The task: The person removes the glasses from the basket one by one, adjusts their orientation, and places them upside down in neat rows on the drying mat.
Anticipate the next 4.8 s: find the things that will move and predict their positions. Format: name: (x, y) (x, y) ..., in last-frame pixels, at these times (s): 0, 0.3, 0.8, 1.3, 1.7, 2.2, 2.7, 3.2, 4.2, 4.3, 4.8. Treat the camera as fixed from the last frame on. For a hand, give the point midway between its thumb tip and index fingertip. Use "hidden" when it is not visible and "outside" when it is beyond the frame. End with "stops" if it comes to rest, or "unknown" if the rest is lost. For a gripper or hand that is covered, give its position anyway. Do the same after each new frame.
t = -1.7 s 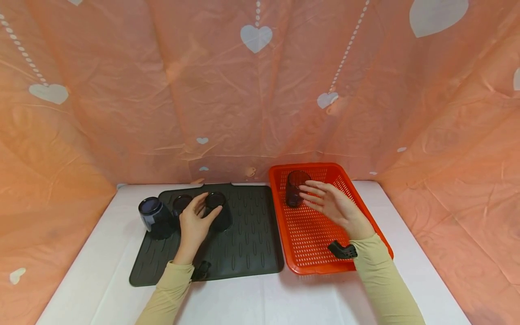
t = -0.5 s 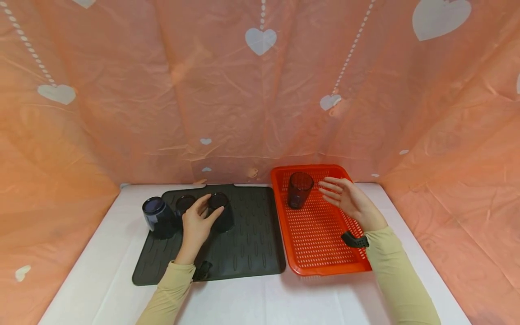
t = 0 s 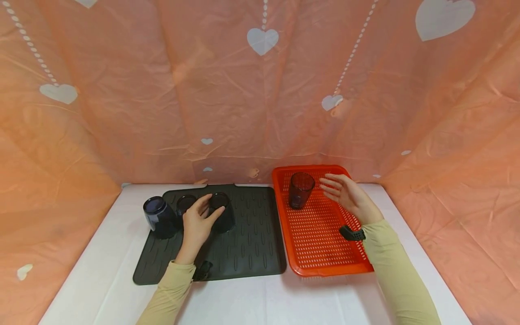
right hand: (326, 174) (324, 173) (319, 171) (315, 171) (311, 171) (307, 171) (302, 177) (298, 181) (298, 184) stops

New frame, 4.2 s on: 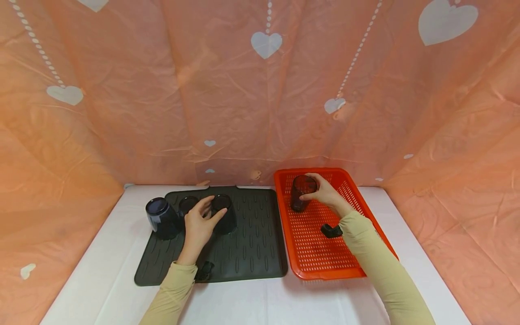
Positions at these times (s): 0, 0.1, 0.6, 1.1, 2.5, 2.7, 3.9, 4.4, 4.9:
dark purple translucent glass: (302, 193) (302, 193) (303, 194) (306, 196) (312, 195) (313, 193) (296, 182) (282, 184) (270, 189)
right hand: (300, 186) (300, 186) (301, 187) (305, 189) (312, 187) (313, 184) (301, 173) (292, 175) (282, 177)

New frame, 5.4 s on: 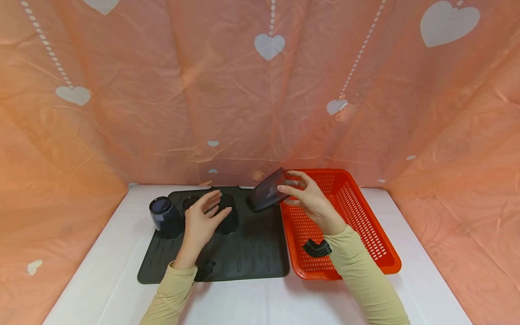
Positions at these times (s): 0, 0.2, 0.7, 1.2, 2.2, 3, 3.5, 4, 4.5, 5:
dark purple translucent glass: (268, 190) (268, 190) (266, 191) (265, 193) (263, 196) (251, 199) (248, 200) (250, 204) (253, 209) (257, 212)
left hand: (222, 200) (227, 199) (241, 202) (248, 201) (247, 201) (237, 194) (237, 196) (244, 198) (251, 201) (257, 204)
right hand: (281, 179) (282, 179) (280, 180) (279, 182) (278, 189) (286, 188) (297, 189) (301, 191) stops

